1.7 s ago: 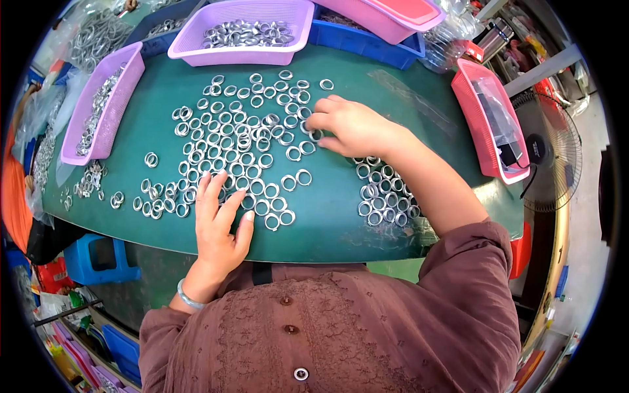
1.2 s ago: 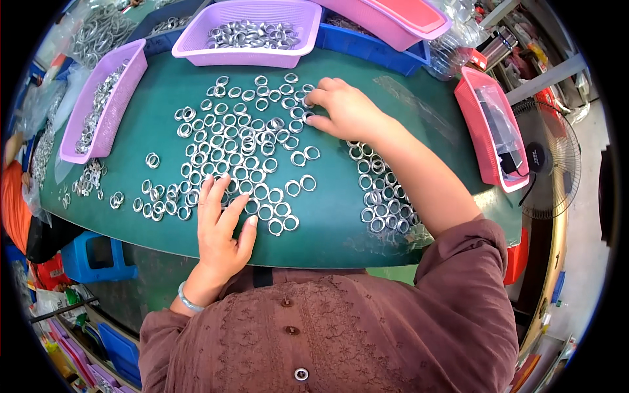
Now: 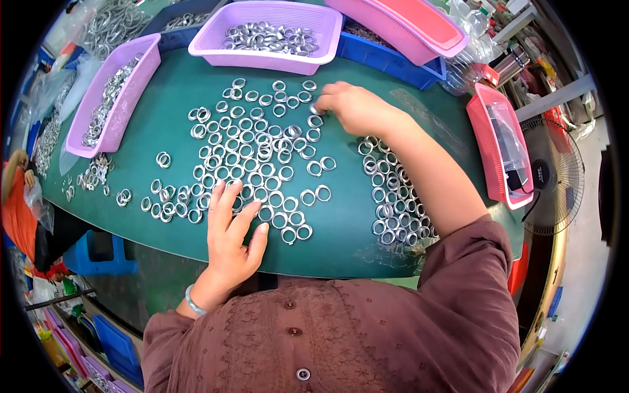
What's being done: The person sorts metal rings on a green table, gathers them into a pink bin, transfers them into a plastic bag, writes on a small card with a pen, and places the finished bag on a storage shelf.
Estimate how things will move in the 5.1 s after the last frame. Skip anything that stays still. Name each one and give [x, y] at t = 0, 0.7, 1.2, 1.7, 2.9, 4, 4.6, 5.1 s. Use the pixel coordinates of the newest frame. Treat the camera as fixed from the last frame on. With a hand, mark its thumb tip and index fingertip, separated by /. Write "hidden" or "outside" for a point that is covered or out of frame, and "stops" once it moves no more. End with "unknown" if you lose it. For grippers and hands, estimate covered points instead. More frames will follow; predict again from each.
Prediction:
silver metal ring: [327, 163] [327, 163] [350, 172] hidden hidden hidden hidden hidden
right hand: [342, 114]/[319, 111] [357, 149]/[351, 140] [356, 176]/[350, 169] [347, 209]/[344, 201] [342, 223]/[332, 210] [320, 169]/[314, 158] [305, 137]/[295, 125] [292, 160]/[286, 135]

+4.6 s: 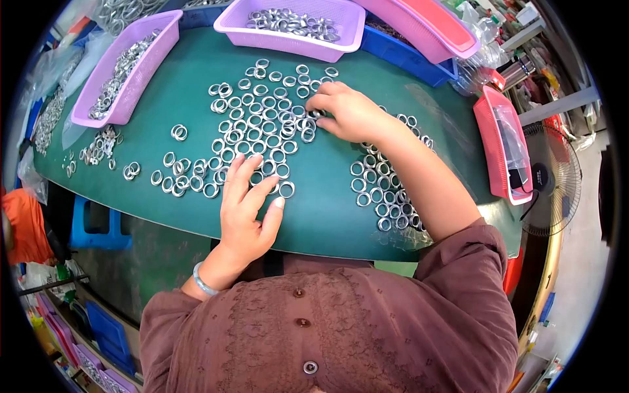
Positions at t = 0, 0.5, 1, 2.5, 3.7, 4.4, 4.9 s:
right hand: [323, 120]/[315, 108] [310, 141]/[306, 117] [309, 131]/[304, 113] [308, 148]/[298, 130] [334, 145]/[328, 129] [340, 120]/[330, 109] [337, 104]/[328, 90]

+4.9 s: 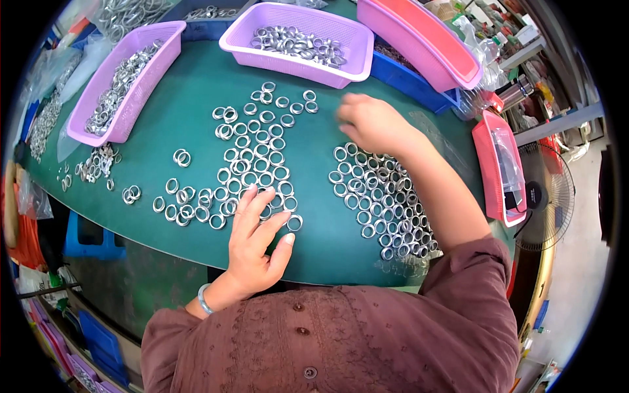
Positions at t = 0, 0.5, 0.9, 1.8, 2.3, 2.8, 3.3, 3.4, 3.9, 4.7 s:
right hand: [348, 133]/[339, 118] [330, 130]/[319, 117] [330, 139]/[326, 125] [276, 102]/[281, 85] [270, 107]/[263, 99] [307, 136]/[301, 124] [324, 155]/[318, 141] [302, 164]/[293, 151] [318, 170]/[311, 164] [338, 177]/[322, 167]

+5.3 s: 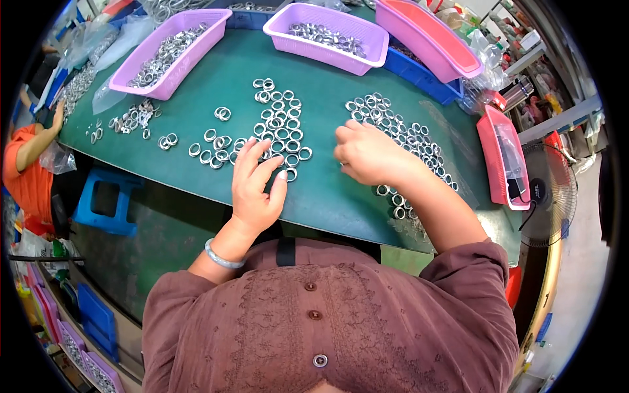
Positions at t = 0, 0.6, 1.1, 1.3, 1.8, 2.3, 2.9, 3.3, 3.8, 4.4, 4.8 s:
right hand: [346, 167]/[343, 161] [348, 158]/[337, 151] [311, 157]/[305, 147] [337, 157]/[331, 144] [334, 140]/[330, 127] [331, 117]/[324, 111] [297, 92]/[291, 83] [290, 92]/[282, 84] [279, 99]/[263, 97] [298, 124]/[287, 116] [300, 124]/[285, 110]

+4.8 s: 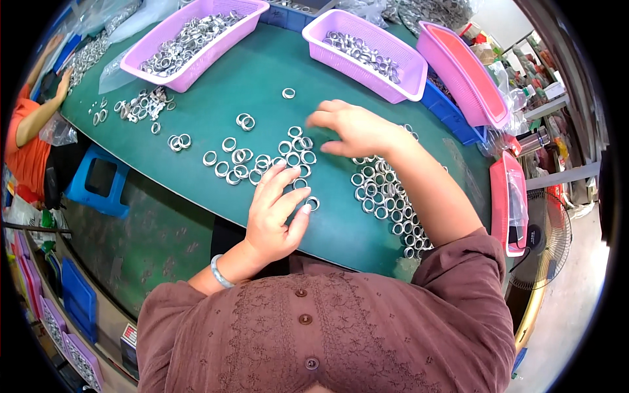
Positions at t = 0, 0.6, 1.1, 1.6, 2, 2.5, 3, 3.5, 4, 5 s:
small cluster of metal rings: [245, 122] [245, 122] [245, 122] [245, 122] [245, 122] [245, 122] [245, 122] [245, 122] [245, 122] [267, 119]
left hand: [302, 207]/[307, 190] [304, 207]/[306, 190] [297, 204]/[301, 189] [278, 197]/[284, 184] [267, 195]/[272, 181] [262, 197]/[266, 184] [263, 200]/[265, 186] [255, 200]/[259, 182] [251, 199]/[245, 173] [267, 205]/[268, 190]
right hand: [327, 146]/[313, 129] [356, 148]/[350, 137] [335, 154]/[322, 144] [325, 176]/[312, 159] [311, 204]/[305, 187] [296, 184]/[289, 174] [289, 166]/[286, 153] [276, 166]/[263, 154] [275, 191]/[262, 174] [281, 123]/[264, 114]

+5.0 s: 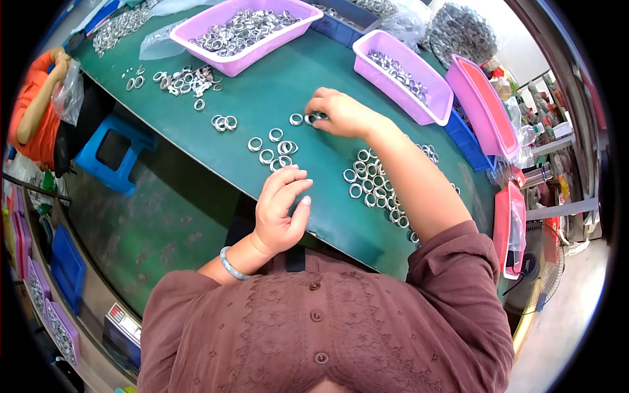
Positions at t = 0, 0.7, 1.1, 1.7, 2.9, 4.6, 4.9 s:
left hand: [302, 198]/[307, 183] [308, 204]/[315, 191] [311, 206]/[320, 196] [314, 215]/[323, 205] [320, 221]/[327, 212] [319, 207]/[326, 187] [330, 206]/[322, 152]
right hand: [319, 125]/[304, 114] [333, 142]/[321, 130] [317, 153]/[306, 142] [316, 168]/[315, 165] [275, 143]/[272, 126] [328, 159]/[324, 153] [378, 184]/[374, 164]

